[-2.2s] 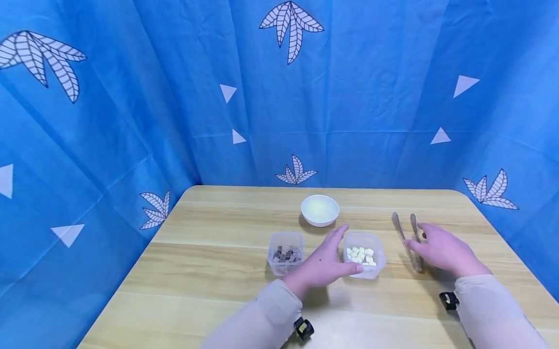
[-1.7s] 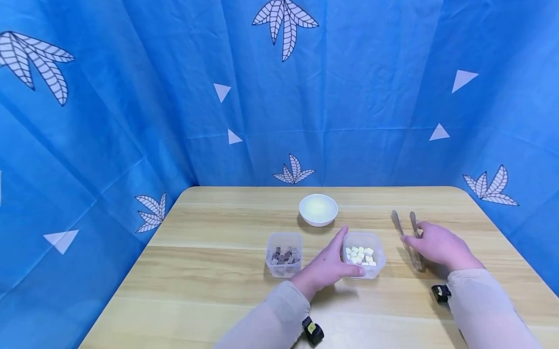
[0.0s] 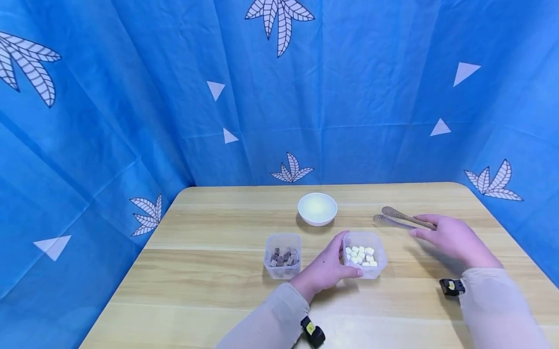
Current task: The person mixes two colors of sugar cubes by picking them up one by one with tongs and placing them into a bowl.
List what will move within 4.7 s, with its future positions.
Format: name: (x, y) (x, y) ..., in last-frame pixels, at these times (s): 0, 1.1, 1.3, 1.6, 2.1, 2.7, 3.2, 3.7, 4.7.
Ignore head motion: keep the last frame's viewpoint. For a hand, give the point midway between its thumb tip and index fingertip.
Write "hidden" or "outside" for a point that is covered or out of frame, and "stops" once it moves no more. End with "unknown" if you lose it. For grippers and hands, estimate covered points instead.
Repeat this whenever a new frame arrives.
metal tongs: (408, 221) (386, 240) (379, 243) (376, 246) (376, 249) (380, 245) (393, 233) (373, 206) (356, 202)
white sugar cube: hidden hidden hidden hidden (351, 252) (350, 250) (356, 235) hidden hidden
right hand: (410, 223) (393, 242) (387, 246) (382, 248) (381, 252) (387, 246) (401, 235) (381, 209) (360, 202)

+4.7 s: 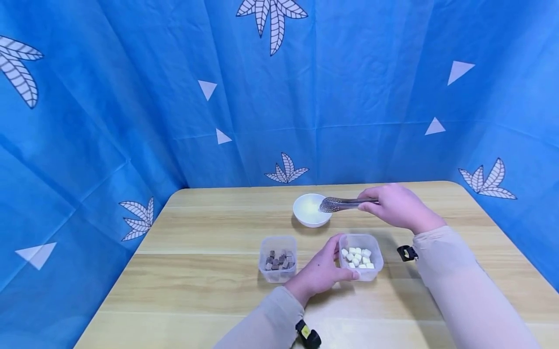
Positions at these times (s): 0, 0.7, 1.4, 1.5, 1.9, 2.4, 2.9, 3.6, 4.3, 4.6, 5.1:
metal tongs: (351, 204) (355, 205) (383, 224) (384, 228) (380, 241) (373, 247) (372, 248) (386, 233) (364, 211) (356, 208) (348, 203)
white sugar cube: hidden hidden hidden hidden hidden hidden (347, 252) (351, 235) (334, 211) (327, 207) (321, 205)
right hand: (356, 204) (361, 206) (389, 226) (390, 229) (387, 242) (378, 250) (380, 251) (396, 234) (374, 214) (365, 209) (357, 205)

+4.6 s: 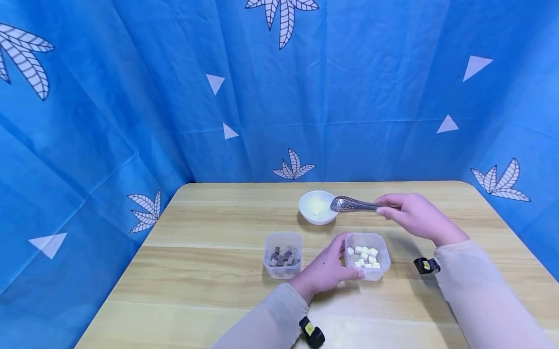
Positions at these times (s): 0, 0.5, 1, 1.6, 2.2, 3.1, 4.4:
metal tongs: (363, 206) (356, 201) (354, 200) (381, 217) (380, 240) (374, 246) (381, 241)
white sugar cube: (334, 205) (328, 202) (320, 207) stops
right hand: (373, 207) (365, 203) (363, 202) (391, 218) (388, 243) (380, 248) (391, 244)

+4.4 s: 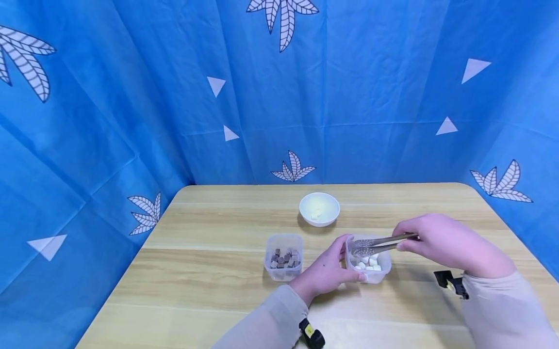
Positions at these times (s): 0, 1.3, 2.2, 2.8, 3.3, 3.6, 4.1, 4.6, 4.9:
metal tongs: (383, 243) (368, 210) (359, 208) (378, 213) (392, 225) (394, 236) (384, 246) (378, 248) (376, 247)
white sugar cube: (355, 249) (336, 209) (323, 212) (323, 212) (323, 212) (323, 212) hidden hidden hidden
right hand: (392, 246) (377, 213) (365, 209) (386, 216) (401, 229) (402, 238) (392, 249) (386, 251) (385, 250)

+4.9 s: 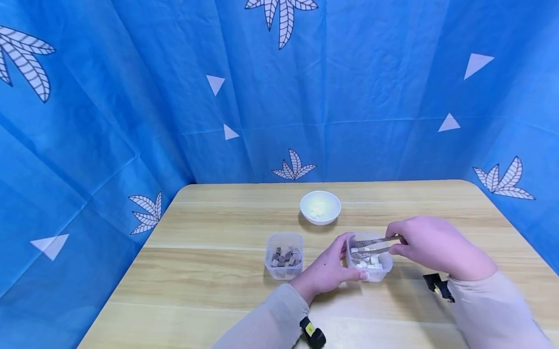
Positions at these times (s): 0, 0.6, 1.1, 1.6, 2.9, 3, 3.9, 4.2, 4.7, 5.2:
metal tongs: (376, 245) (381, 240) (386, 229) (362, 208) (380, 217) (385, 221) (385, 251) (386, 252) (379, 247) (385, 249)
white sugar cube: (361, 249) (354, 244) (352, 231) (331, 209) (322, 214) (322, 214) (322, 214) hidden hidden hidden
right hand: (385, 248) (391, 244) (396, 232) (370, 212) (389, 221) (393, 225) (393, 254) (394, 256) (389, 253) (396, 256)

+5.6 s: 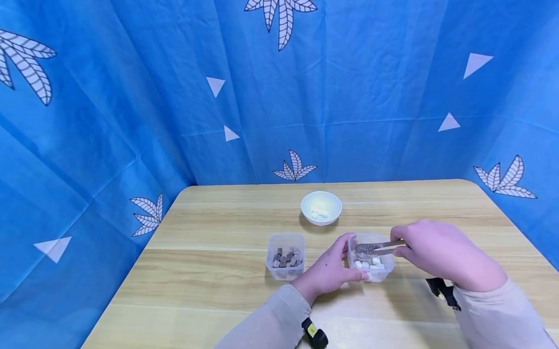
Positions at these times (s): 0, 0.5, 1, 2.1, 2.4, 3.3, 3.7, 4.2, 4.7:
metal tongs: (381, 248) (379, 247) (388, 238) (356, 206) (354, 203) (382, 226) (387, 240) (381, 248) (381, 243)
white sugar cube: hidden (358, 250) (359, 240) (328, 206) (325, 211) stops
right hand: (392, 254) (390, 252) (399, 243) (364, 210) (362, 208) (390, 229) (396, 243) (388, 251) (391, 244)

